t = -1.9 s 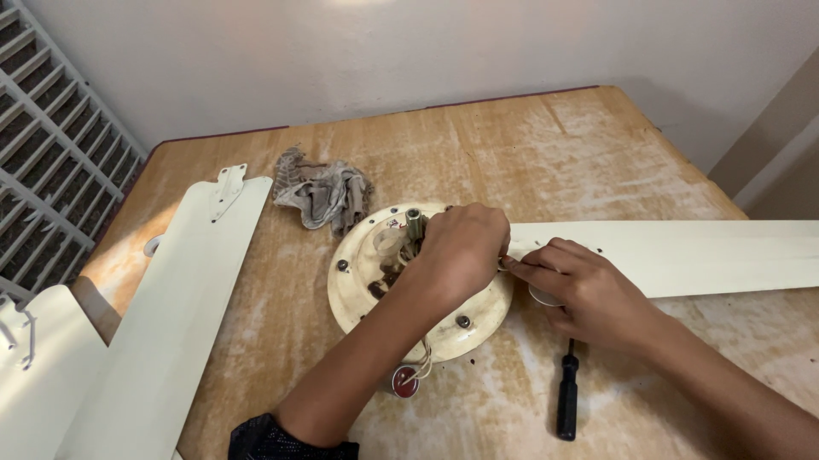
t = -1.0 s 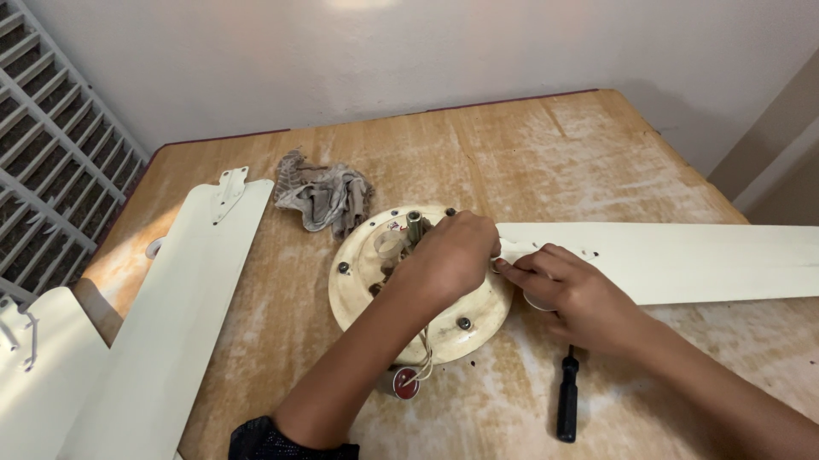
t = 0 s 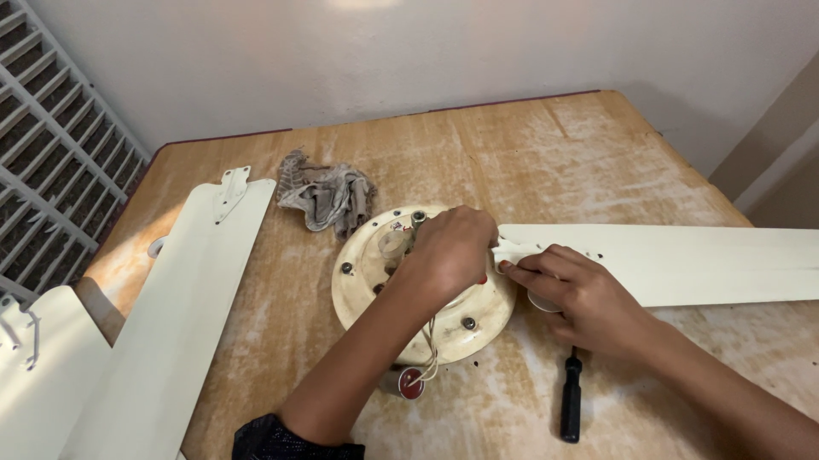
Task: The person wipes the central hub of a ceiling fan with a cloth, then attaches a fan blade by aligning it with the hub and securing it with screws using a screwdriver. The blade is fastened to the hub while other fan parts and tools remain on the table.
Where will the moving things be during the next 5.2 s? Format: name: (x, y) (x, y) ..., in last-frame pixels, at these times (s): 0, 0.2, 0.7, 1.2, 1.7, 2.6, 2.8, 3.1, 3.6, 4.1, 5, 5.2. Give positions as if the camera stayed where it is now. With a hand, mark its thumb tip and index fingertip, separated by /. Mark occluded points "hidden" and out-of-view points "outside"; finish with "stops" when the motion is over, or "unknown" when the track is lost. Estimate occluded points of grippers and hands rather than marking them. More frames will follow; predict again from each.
white fan blade: (668, 264) (668, 266) (672, 267) (680, 265) (687, 265) (682, 267) (680, 267) (681, 269) (687, 270) (674, 261) (686, 268) (686, 268)
left hand: (475, 265)/(487, 246) (479, 265)/(479, 245) (484, 256)/(487, 253) (482, 266)/(481, 259) (483, 274)/(481, 265) (480, 270)/(479, 268) (476, 270)/(479, 270) (474, 271)/(487, 260) (474, 272)/(479, 269) (472, 272)/(475, 270) (469, 270)/(481, 262) (471, 271)/(486, 258)
right hand: (551, 313)/(505, 267) (550, 314)/(505, 268) (531, 318)/(502, 269) (525, 317)/(500, 267) (534, 312)/(507, 267) (536, 292)/(510, 266) (528, 291)/(512, 266) (519, 289)/(509, 268) (520, 287)/(510, 268) (524, 280)/(514, 266) (612, 409)/(562, 381) (600, 398)/(578, 385)

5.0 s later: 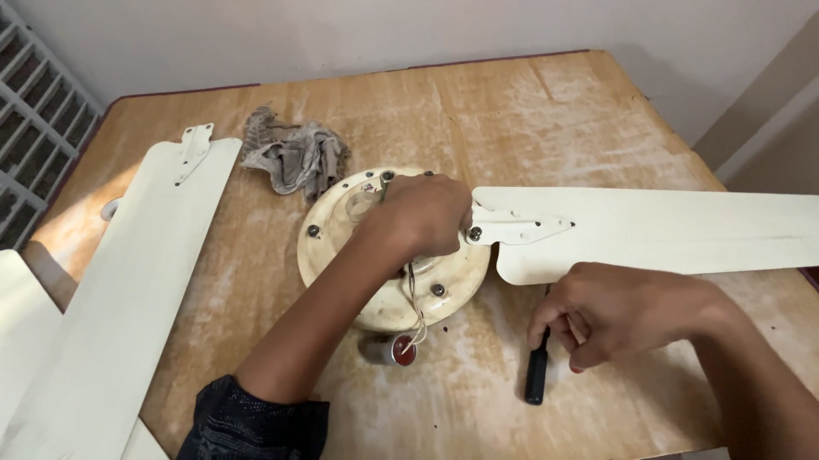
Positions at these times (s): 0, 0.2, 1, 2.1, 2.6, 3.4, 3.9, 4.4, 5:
black-handled screwdriver: (540, 346) (541, 345) (607, 158) (555, 181) (557, 180) (549, 192) (547, 190) (549, 196) (548, 202)
right hand: (576, 375)/(529, 347) (565, 363)/(545, 351) (616, 159)/(615, 150) (557, 192)/(585, 126) (559, 189)/(623, 112) (550, 201)/(615, 120) (540, 199)/(586, 134) (537, 199)/(563, 167) (530, 207)/(539, 188)

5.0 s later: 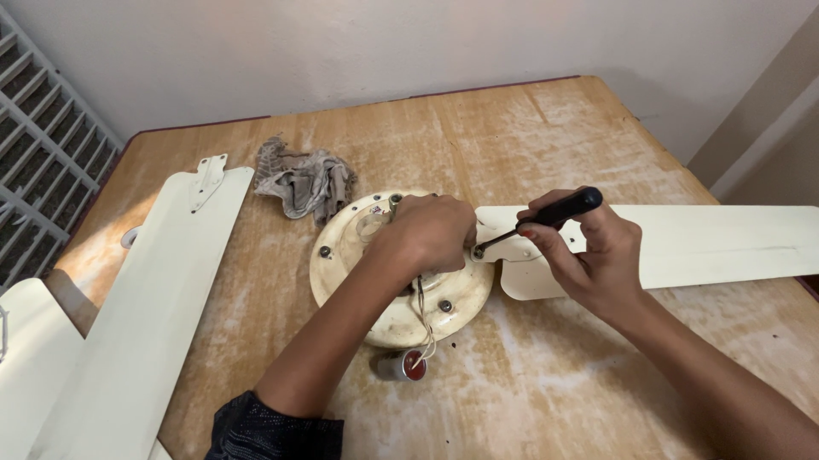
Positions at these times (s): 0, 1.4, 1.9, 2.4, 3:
black-handled screwdriver: (544, 220) (543, 222) (525, 198) (516, 195) (524, 200)
right hand: (527, 225)/(534, 206) (524, 233)/(533, 216) (502, 211)/(552, 125) (532, 173)/(534, 134) (520, 185)/(557, 140)

